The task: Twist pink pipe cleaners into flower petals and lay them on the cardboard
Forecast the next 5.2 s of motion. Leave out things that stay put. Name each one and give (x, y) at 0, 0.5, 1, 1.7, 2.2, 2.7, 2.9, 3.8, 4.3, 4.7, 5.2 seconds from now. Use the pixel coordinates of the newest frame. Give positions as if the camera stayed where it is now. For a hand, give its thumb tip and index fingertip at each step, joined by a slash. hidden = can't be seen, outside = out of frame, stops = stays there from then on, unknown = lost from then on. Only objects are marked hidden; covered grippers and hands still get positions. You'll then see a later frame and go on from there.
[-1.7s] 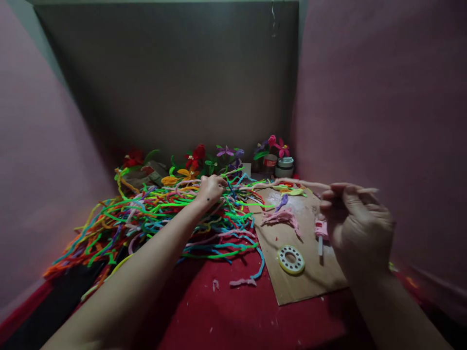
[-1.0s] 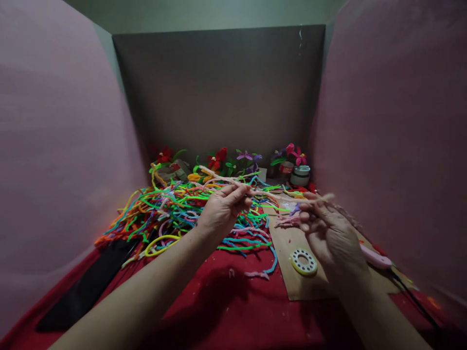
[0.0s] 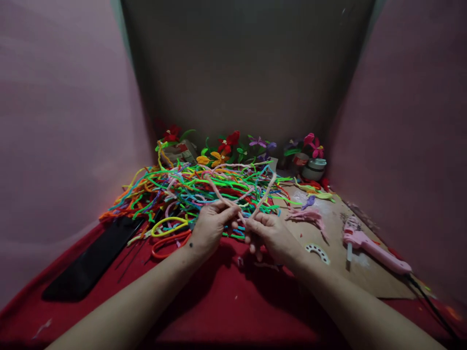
pale peach-pink pipe cleaner: (244, 221) (247, 229) (245, 219) (244, 216) (260, 233) (218, 185) (160, 159) hidden hidden hidden hidden
light pink pipe cleaner: hidden hidden hidden hidden hidden hidden hidden (227, 168) (211, 142) (206, 128) (206, 136)
left hand: (240, 206)/(241, 214) (250, 218)/(252, 224) (236, 206)/(240, 213) (231, 208)/(237, 214) (256, 266)/(254, 265) (192, 206)/(205, 213) (135, 181)/(150, 187) (220, 170)/(219, 170) (207, 147)/(208, 149) (204, 141)/(208, 143) (206, 146)/(208, 147)
right hand: (244, 220)/(247, 231) (238, 236)/(240, 250) (254, 216)/(254, 227) (261, 213)/(256, 215) (271, 204)/(269, 208) (264, 211)/(258, 214) (245, 232)/(243, 241) (228, 288)/(223, 295) (228, 289)/(224, 295) (231, 276)/(227, 286) (214, 172)/(210, 165)

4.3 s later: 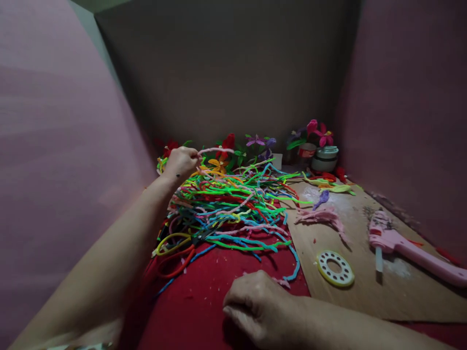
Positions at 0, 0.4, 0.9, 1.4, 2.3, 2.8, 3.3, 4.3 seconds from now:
light pink pipe cleaner: (203, 152) (192, 139) (191, 149) (128, 168) (222, 191) (235, 207) (235, 209) (240, 222)
left hand: (199, 157)/(201, 159) (193, 153)/(199, 154) (193, 159)/(195, 159) (128, 159)/(128, 159) (204, 187)/(205, 187) (205, 190)/(207, 188) (204, 191)/(206, 192) (220, 203)/(221, 212)
right hand: (231, 314)/(228, 320) (232, 300)/(229, 310) (208, 183)/(204, 176) (217, 171)/(218, 178) (249, 176)/(244, 176) (270, 194)/(267, 195) (275, 188)/(270, 186) (268, 199)/(281, 172)

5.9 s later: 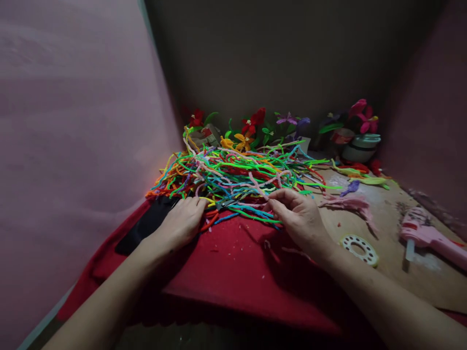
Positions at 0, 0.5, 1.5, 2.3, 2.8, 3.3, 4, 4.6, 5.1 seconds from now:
light pink pipe cleaner: (266, 196) (269, 195) (264, 201) (262, 203) (253, 214) (257, 205) (289, 178) (305, 194) (299, 232)
scissors with red and yellow handles: (212, 210) (205, 212) (226, 211) (230, 222) (230, 193) (193, 181) (226, 179) (236, 185) (241, 188)
left hand: (203, 214)/(207, 212) (196, 219)/(194, 223) (208, 219)/(214, 220) (211, 233)/(216, 237) (251, 206)/(245, 204) (230, 205)/(227, 210) (252, 185)/(242, 184) (255, 193)/(249, 189) (263, 198)/(254, 193)
right hand: (269, 202)/(267, 204) (272, 199)/(270, 200) (269, 205)/(266, 207) (264, 207)/(265, 211) (262, 216)/(255, 221) (282, 192)/(272, 193) (274, 195)/(272, 200) (265, 206)/(266, 212) (265, 206)/(265, 210)

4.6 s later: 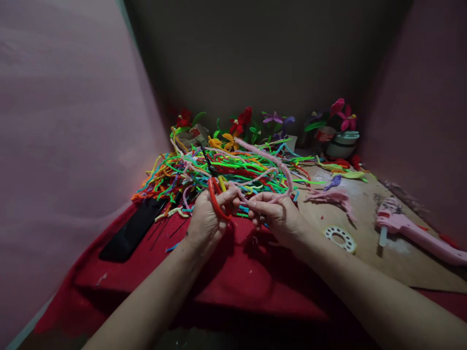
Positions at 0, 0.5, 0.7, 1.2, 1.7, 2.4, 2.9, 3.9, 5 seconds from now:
light pink pipe cleaner: (286, 190) (281, 226) (267, 237) (275, 235) (273, 252) (269, 231) (270, 235) (266, 237) (247, 205)
scissors with red and yellow handles: (216, 183) (221, 186) (225, 188) (217, 185) (226, 187) (221, 208) (223, 204) (229, 212) (179, 211)
left hand: (239, 191)/(233, 187) (246, 195)/(238, 191) (247, 198)/(237, 193) (241, 198)/(229, 190) (247, 196)/(234, 192) (205, 217)/(208, 217) (205, 213)/(209, 215) (217, 223)/(220, 222) (233, 198)/(234, 204)
right hand: (249, 202)/(251, 209) (249, 203)/(250, 207) (251, 201)/(252, 204) (260, 186)/(250, 194) (252, 201)/(249, 204) (260, 189)/(256, 195) (259, 192)/(258, 199) (254, 195)/(255, 207) (265, 183)/(268, 188)

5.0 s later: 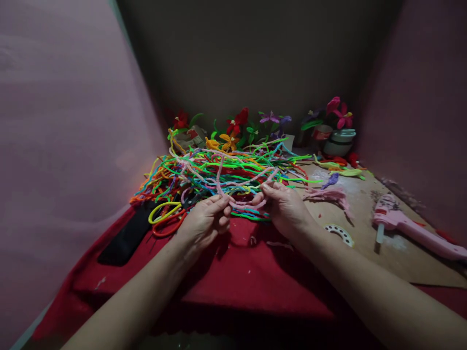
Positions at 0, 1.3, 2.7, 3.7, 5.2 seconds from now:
light pink pipe cleaner: (244, 206) (244, 193) (238, 194) (241, 191) (241, 189)
left hand: (230, 199)/(232, 205) (245, 179)/(240, 183) (224, 166)/(224, 178) (247, 190)/(244, 196) (248, 192)/(246, 201)
right hand: (262, 184)/(265, 188) (252, 196)/(253, 201) (241, 210)/(241, 207) (244, 208)/(245, 217) (248, 204)/(249, 211)

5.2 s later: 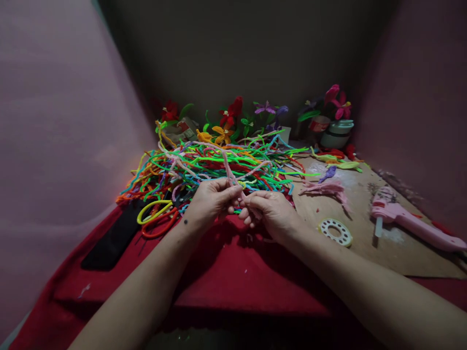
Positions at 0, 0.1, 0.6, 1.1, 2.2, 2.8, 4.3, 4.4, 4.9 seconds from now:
light pink pipe cleaner: (236, 185) (241, 187) (240, 185) (247, 197) (248, 182) (232, 185) (230, 216) (235, 221) (241, 214)
left hand: (243, 188)/(241, 197) (245, 192)/(243, 199) (246, 193)/(244, 196) (246, 201)/(243, 204) (246, 193)/(241, 203) (236, 189)/(232, 201) (243, 194)/(240, 201) stops
right hand: (243, 201)/(244, 208) (245, 200)/(247, 207) (248, 200)/(252, 207) (246, 201)/(251, 216) (249, 203)/(248, 215) (238, 199)/(241, 211) (238, 200)/(245, 214) (238, 200)/(245, 214) (238, 202)/(246, 210)

